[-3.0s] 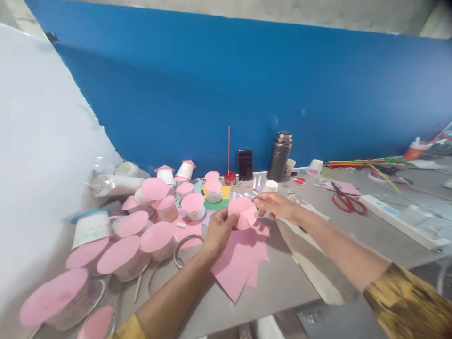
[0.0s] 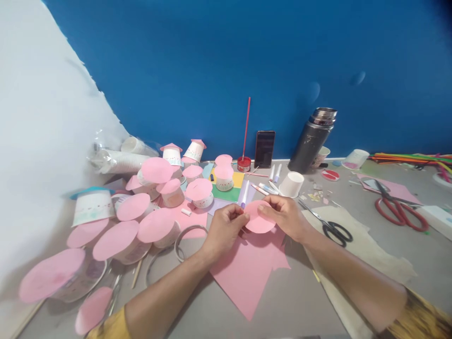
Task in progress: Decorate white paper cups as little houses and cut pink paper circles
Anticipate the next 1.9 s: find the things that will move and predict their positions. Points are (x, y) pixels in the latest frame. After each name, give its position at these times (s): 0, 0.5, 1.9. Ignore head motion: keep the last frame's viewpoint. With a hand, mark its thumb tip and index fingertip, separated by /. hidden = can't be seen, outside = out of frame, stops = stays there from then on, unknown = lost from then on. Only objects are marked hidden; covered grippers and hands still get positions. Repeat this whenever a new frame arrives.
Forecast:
left hand: (251, 214)/(246, 220) (246, 215)/(250, 221) (249, 220)/(256, 224)
right hand: (257, 209)/(262, 214) (258, 210)/(255, 210) (268, 214)/(257, 221)

